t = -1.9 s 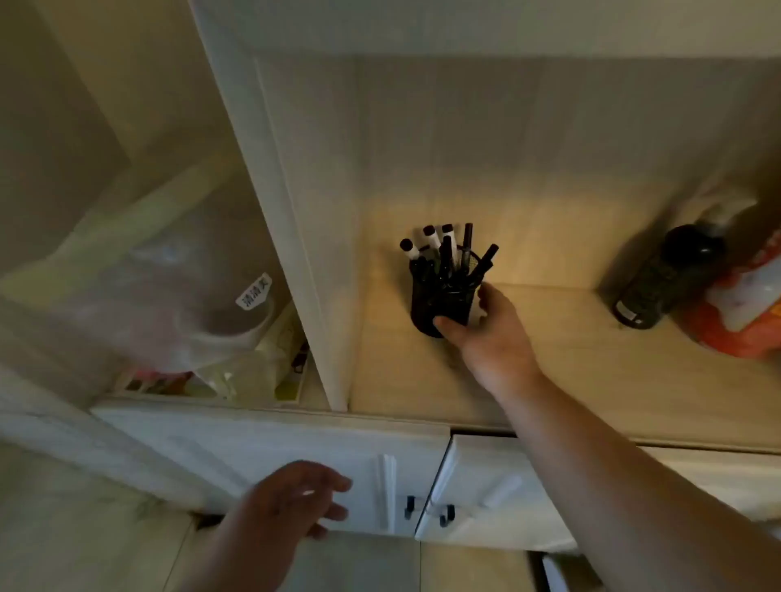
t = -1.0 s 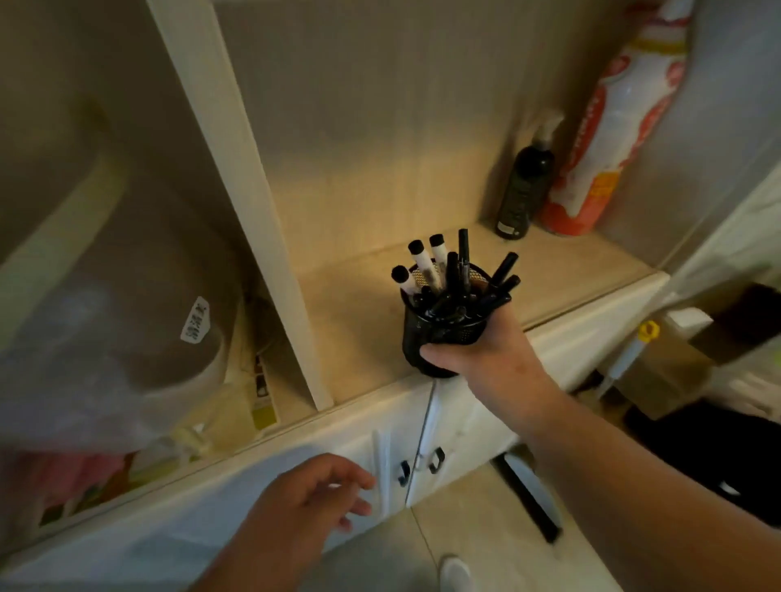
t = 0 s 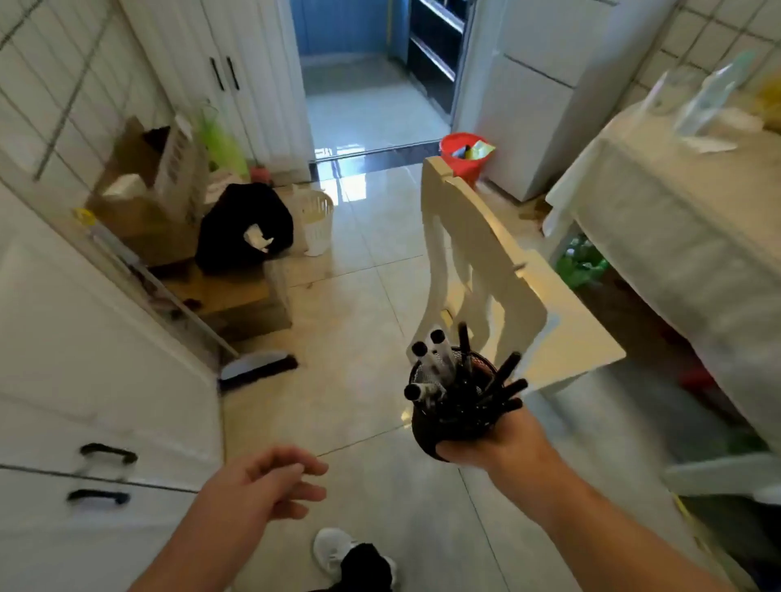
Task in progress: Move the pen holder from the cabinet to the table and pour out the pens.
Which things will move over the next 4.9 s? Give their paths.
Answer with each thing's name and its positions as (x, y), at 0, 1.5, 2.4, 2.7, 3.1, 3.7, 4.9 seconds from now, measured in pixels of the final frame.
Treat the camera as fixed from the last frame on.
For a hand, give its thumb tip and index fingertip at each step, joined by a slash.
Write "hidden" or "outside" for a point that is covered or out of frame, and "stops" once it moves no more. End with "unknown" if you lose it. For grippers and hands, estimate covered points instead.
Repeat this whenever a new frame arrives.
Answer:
black mesh pen holder: (454, 413) outside outside outside outside outside outside
bunch of black pens: (461, 376) outside outside outside outside outside outside
left hand: (295, 471)/(313, 474) (764, 413)/(780, 422) outside outside outside outside outside
right hand: (437, 450)/(438, 390) outside outside outside outside outside outside

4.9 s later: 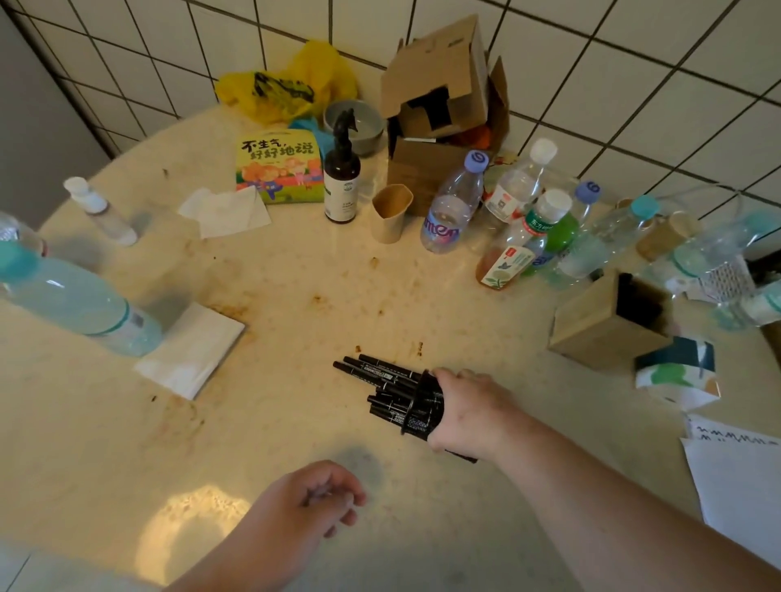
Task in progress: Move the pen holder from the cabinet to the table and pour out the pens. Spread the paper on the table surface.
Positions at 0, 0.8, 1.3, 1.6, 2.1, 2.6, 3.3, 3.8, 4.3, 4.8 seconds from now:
black mesh pen holder: (437, 413) (470, 415) (518, 437) (545, 436) (539, 416) stops
blank white paper sheet: (738, 500) (738, 500) (738, 500) (738, 500) (738, 500) (738, 500) (738, 500) (738, 500) (738, 500) (732, 558)
left hand: (341, 496)/(364, 500) (359, 499)/(384, 506) (388, 507)/(411, 518) (404, 519)/(424, 529) (456, 559)/(480, 567) (534, 587)/outside outside outside outside outside
right hand: (429, 436)/(432, 385) (459, 448)/(474, 391) (497, 465)/(515, 393) (524, 466)/(543, 410) (512, 452)/(541, 403) outside outside outside outside outside

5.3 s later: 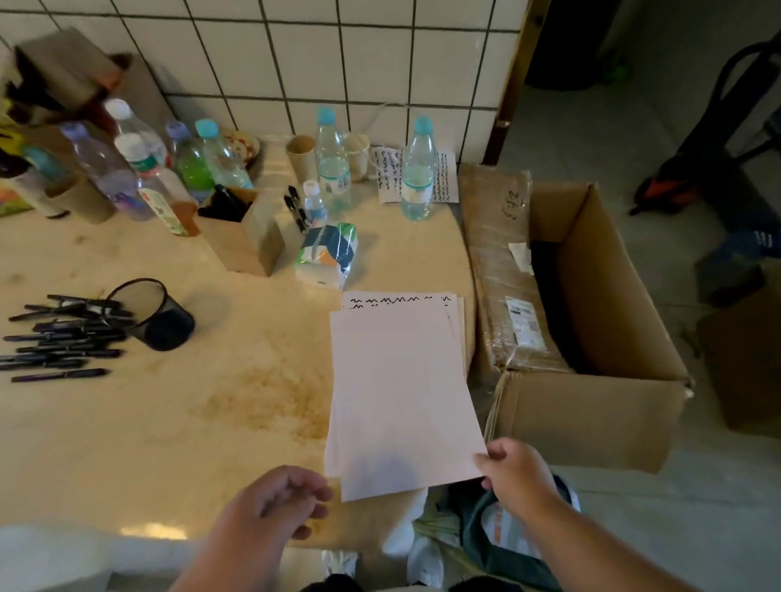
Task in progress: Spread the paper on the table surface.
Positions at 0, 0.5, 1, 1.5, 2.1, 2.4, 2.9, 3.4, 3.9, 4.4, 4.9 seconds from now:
blank white paper sheet: (403, 400) (405, 399) (348, 394) (301, 376) (238, 385) (168, 369) (6, 351) (30, 350) outside (7, 470) (35, 444)
left hand: (304, 500)/(319, 495) (308, 517)/(323, 515) (202, 461)/(216, 462) (132, 438)/(141, 442) (63, 467)/(85, 474) outside/(21, 441) outside outside outside outside outside
right hand: (476, 453)/(480, 458) (488, 469)/(482, 471) (410, 454)/(398, 450) (336, 473)/(333, 461) (279, 488)/(273, 475) (210, 459)/(197, 446) (61, 434)/(41, 420) (12, 335)/(59, 337) outside/(18, 370) (18, 454)/(48, 422) (64, 423)/(62, 397)

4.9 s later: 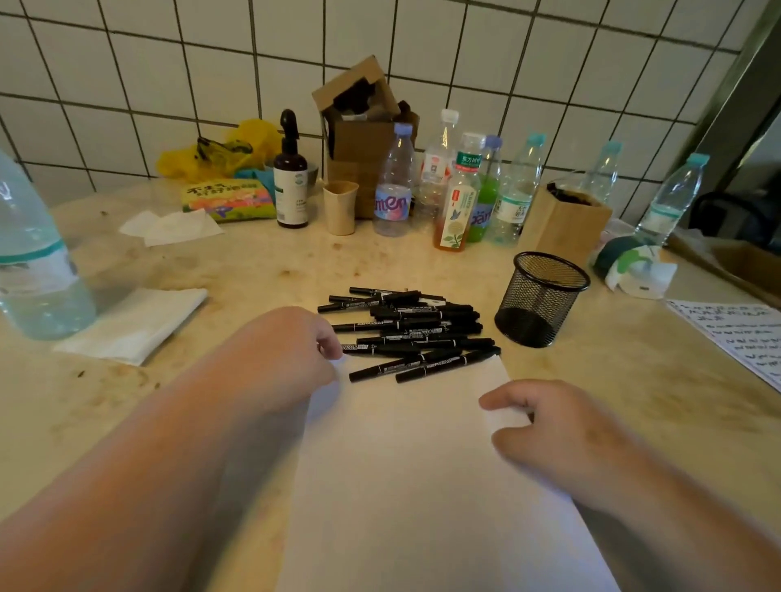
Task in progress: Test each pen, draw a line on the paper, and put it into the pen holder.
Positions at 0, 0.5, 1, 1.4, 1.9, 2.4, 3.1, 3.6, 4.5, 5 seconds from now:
blank white paper sheet: (427, 482) (401, 491) (393, 479) stops
black marker pen: (447, 364) (422, 372) (414, 359) (414, 356) (391, 335) (390, 344) (369, 328) (365, 337) (362, 344) (382, 332)
left hand: (336, 368)/(345, 359) (301, 376)/(317, 371) (304, 380)/(316, 387) (322, 357)/(308, 364) (355, 353)/(345, 355) (351, 347)/(335, 379) (292, 319)/(306, 338) (302, 309)/(301, 320) (311, 325)/(308, 338) (304, 321)/(310, 337)
right hand: (502, 430)/(474, 394) (428, 364)/(424, 348) (418, 356)/(424, 351) (396, 337)/(396, 351) (366, 328)/(350, 338) (371, 334)/(355, 349) (347, 319)/(336, 333) (339, 331)/(332, 337) (337, 340)/(329, 350) (360, 328)/(351, 338)

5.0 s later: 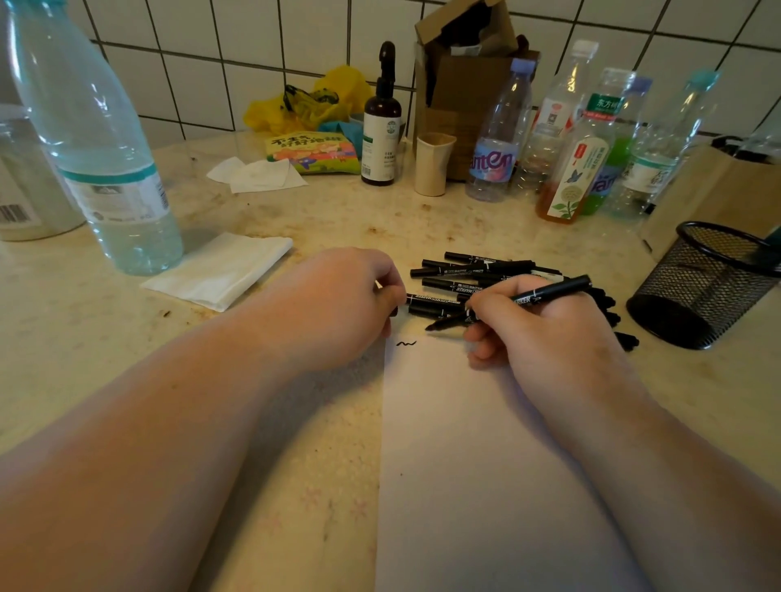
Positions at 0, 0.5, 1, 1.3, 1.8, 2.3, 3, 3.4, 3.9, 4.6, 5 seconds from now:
black marker pen: (509, 303) (533, 279) (512, 281) (500, 282) (505, 291) (671, 200) (738, 236) (701, 233) (680, 249) stops
black marker pen: (490, 319) (490, 319) (490, 319) (490, 319) (490, 319) (490, 319) (490, 319) (490, 319) (490, 319) (489, 326) (554, 274)
left hand: (405, 282)/(409, 301) (408, 286)/(437, 268) (428, 294)/(451, 283) (435, 291)/(421, 316) (446, 316)/(431, 330) (434, 374)/(419, 329) (431, 376)/(418, 331) (432, 375)/(418, 332) (433, 374)/(419, 331) (434, 370)/(430, 317) (448, 335)/(436, 310)
right hand: (475, 296)/(464, 307) (525, 256)/(495, 270) (510, 262)/(488, 271) (505, 263)/(479, 276) (503, 271)/(478, 284) (663, 189)/(636, 193) (724, 219)/(717, 259) (685, 205)/(688, 264) (668, 207)/(696, 168) (506, 328)/(494, 317) (475, 290)/(480, 296)

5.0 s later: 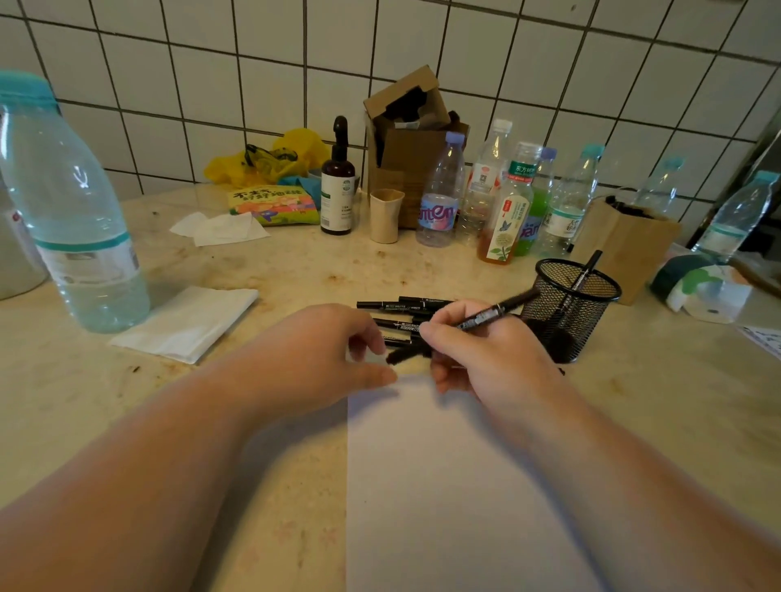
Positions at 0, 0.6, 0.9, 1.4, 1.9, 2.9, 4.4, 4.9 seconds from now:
black marker pen: (464, 326) (469, 348) (496, 334) (450, 353) (448, 357) (483, 331) (506, 299) (659, 270)
left hand: (401, 372)/(391, 350) (407, 359)/(388, 393) (362, 280)/(368, 321) (371, 317)/(367, 338) (373, 324)/(370, 342) (374, 340)/(383, 336) (397, 373)/(389, 345) (399, 400)/(393, 362)
right hand: (421, 332)/(425, 337) (425, 338)/(411, 351) (456, 320)/(448, 340) (419, 346)/(416, 358) (416, 349)/(413, 361) (461, 313)/(445, 317) (498, 283)/(485, 287) (649, 249)/(621, 267)

